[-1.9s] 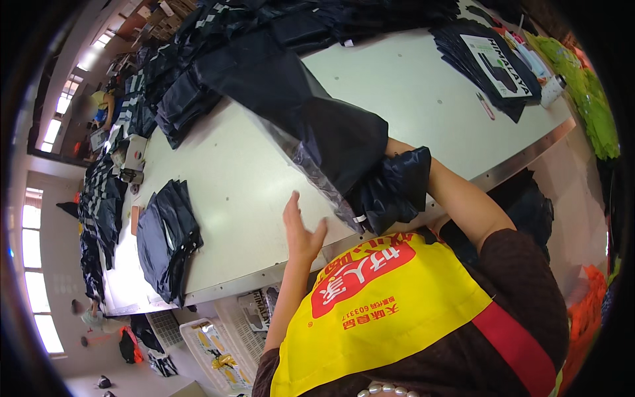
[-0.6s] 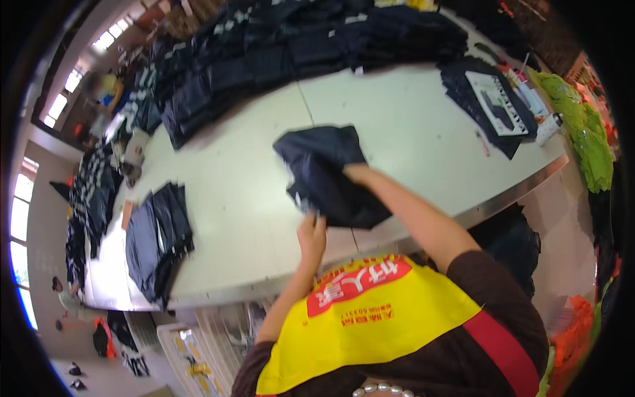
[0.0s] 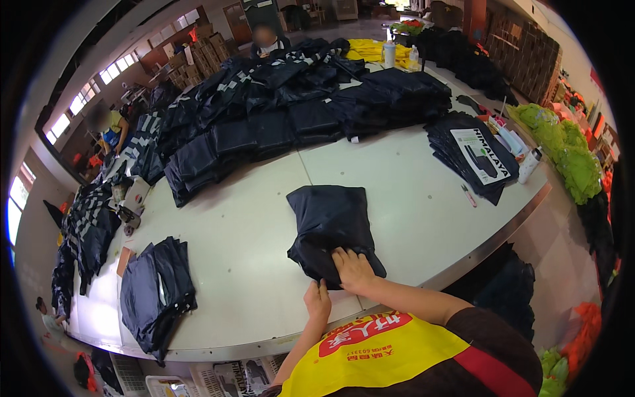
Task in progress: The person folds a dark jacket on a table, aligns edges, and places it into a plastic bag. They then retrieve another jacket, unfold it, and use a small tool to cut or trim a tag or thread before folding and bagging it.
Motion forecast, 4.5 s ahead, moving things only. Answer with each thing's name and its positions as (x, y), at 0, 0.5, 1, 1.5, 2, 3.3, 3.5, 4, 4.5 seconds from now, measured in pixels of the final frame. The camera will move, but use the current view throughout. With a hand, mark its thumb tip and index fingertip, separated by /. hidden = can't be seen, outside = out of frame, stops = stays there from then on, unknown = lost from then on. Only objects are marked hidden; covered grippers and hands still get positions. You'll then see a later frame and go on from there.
navy HIMALAYA packaging bag: (332, 230) (326, 230) (322, 230) (295, 235) (291, 249) (293, 242) (294, 244) (287, 241) (292, 229)
folded dark jacket: (325, 262) (327, 266) (310, 265) (327, 260) (333, 258) (305, 271) (302, 275) (290, 269) (294, 261)
left hand: (321, 279)/(321, 287) (321, 284)/(323, 284) (291, 273)/(299, 283) (321, 292)/(315, 300) (324, 308)/(317, 314) (280, 275)/(280, 252) (275, 271)/(275, 253) (285, 292)/(281, 288) (311, 273)/(301, 264)
right hand: (341, 274)/(334, 251) (352, 268)/(338, 256) (317, 286)/(312, 267) (310, 250)/(312, 247) (295, 274)/(287, 262) (311, 271)/(312, 248) (316, 286)/(300, 264) (303, 274)/(295, 249) (306, 250)/(290, 240)

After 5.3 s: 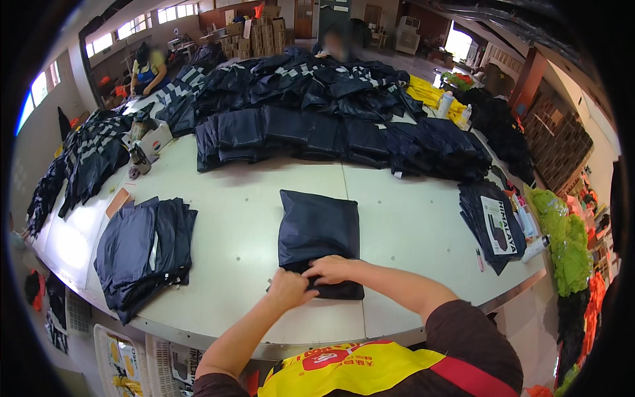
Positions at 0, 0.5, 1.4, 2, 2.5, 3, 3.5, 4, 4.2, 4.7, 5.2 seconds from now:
navy HIMALAYA packaging bag: (319, 241) (314, 244) (325, 256) (328, 254) (327, 249) (324, 254) (324, 260) (315, 263) (320, 272) (327, 281) (320, 318)
folded dark jacket: (312, 275) (319, 273) (317, 287) hidden hidden hidden hidden hidden hidden hidden hidden
left hand: (317, 298)/(301, 291) (358, 283)/(357, 283) (330, 310)/(322, 304) (335, 291)/(330, 282) (337, 287)/(333, 284) (335, 276)/(329, 274) (346, 279)/(340, 280) (342, 281)/(337, 275) (300, 280)/(287, 271) (306, 282)/(303, 281) (360, 300)/(339, 278)
right hand: (319, 282)/(303, 275) (349, 270)/(341, 257) (363, 289)/(351, 284) (356, 292)/(354, 288) (345, 267)/(339, 258) (350, 264)/(342, 259) (384, 266)/(388, 267) (357, 270)/(362, 270) (350, 278)/(353, 278) (358, 318)/(346, 285) (380, 283)/(371, 274)

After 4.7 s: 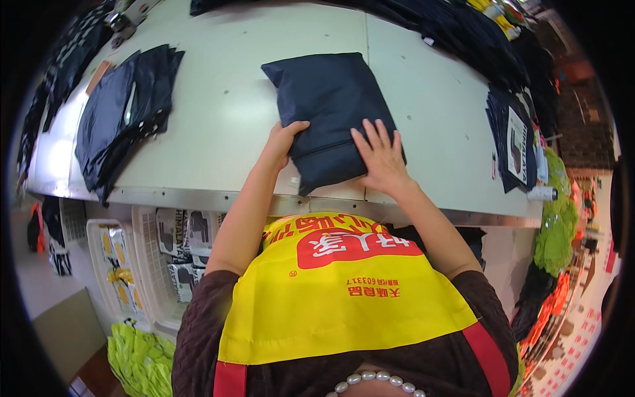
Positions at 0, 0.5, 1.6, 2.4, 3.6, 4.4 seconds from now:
navy HIMALAYA packaging bag: (332, 119) (317, 164) (153, 317) (174, 276) hidden hidden
navy hooded rain jacket: hidden hidden hidden (420, 276) (462, 283) (509, 336)
left hand: (306, 120)/(302, 121) (371, 149)/(349, 115) (160, 332)/(160, 338) (93, 351)/(76, 326) unknown
right hand: (360, 176)/(354, 131) (392, 141)/(383, 129) (161, 287)/(144, 274) (324, 263)/(324, 252) (452, 310)/(448, 313) (459, 304)/(468, 286)

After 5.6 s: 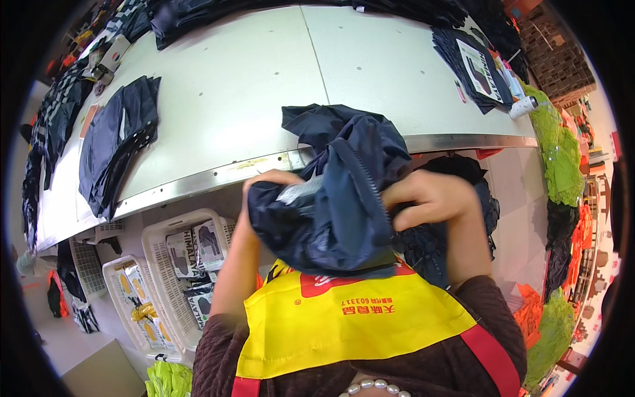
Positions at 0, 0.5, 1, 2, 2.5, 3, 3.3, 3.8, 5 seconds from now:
navy hooded rain jacket: (332, 194) (275, 180) (425, 214) (364, 113) (349, 85) (343, 82) (335, 88) (346, 64) (356, 73)
left hand: (294, 194)/(300, 184) (181, 171)/(183, 154) (307, 200)/(320, 199) (173, 42)/(169, 52) (262, 112)/(247, 98) (280, 99)/(274, 103) (279, 83)/(277, 87) (310, 91)/(312, 99) (320, 88)/(325, 81)
right hand: (389, 210)/(374, 195) (377, 153)/(373, 131) (560, 139)/(535, 107) (512, 89)/(495, 84) (402, 107)/(412, 86) (389, 89)/(395, 100) (408, 85)/(411, 89) (343, 74)/(338, 73) (413, 97)/(409, 93)

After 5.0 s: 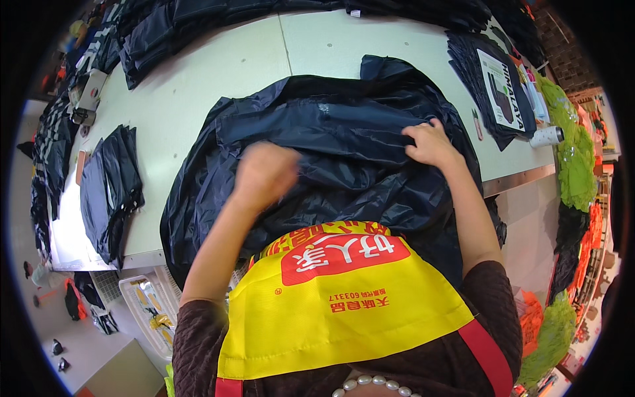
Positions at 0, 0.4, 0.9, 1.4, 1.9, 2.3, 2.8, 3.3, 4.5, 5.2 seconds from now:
navy hooded rain jacket: (325, 164) (316, 164) (307, 162) (333, 153) (318, 163) (314, 165) (310, 167) (314, 159) (322, 161) (319, 160)
left hand: (289, 166)/(293, 158) (342, 184)/(340, 180) (350, 209)/(344, 203) (359, 174)/(362, 158) (363, 215)/(367, 182) (349, 196)/(352, 174) (264, 149)/(245, 139) (269, 135)/(263, 122) (320, 156)/(318, 148) (331, 154)/(325, 152)
right hand: (411, 144)/(408, 134) (357, 130)/(367, 131) (358, 129)/(367, 130) (414, 128)/(426, 122) (351, 162)/(334, 139) (339, 160)/(339, 134) (310, 152)/(315, 124) (317, 130)/(320, 110) (361, 146)/(367, 143) (348, 159)/(341, 152)

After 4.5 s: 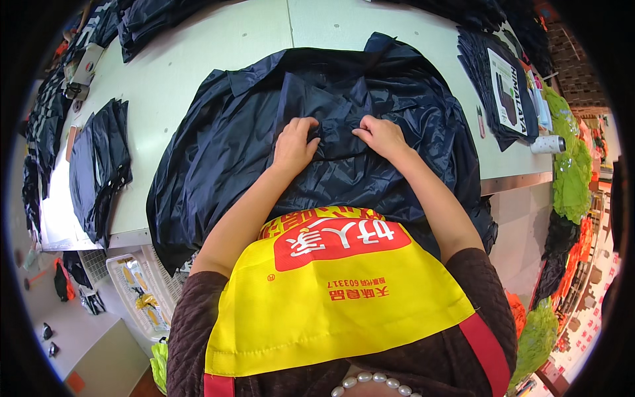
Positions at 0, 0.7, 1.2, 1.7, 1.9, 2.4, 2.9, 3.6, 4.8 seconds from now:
navy hooded rain jacket: (317, 144) (314, 143) (314, 138) (308, 133) (310, 134) (303, 133) (292, 130) (287, 126) (303, 119)
left hand: (316, 139)/(315, 130) (328, 137)/(322, 135) (324, 133)/(317, 128) (322, 116)/(317, 111) (324, 106)/(319, 100) (319, 90)/(317, 78) (312, 73)/(312, 71) (324, 74)/(321, 59) (326, 49)/(321, 47)
right hand: (359, 131)/(366, 129) (346, 143)/(339, 136) (339, 129)/(338, 121) (334, 117)/(334, 110) (331, 107)/(333, 103) (327, 84)/(326, 82) (307, 53)/(305, 48) (270, 55)/(279, 53) (318, 34)/(316, 33)

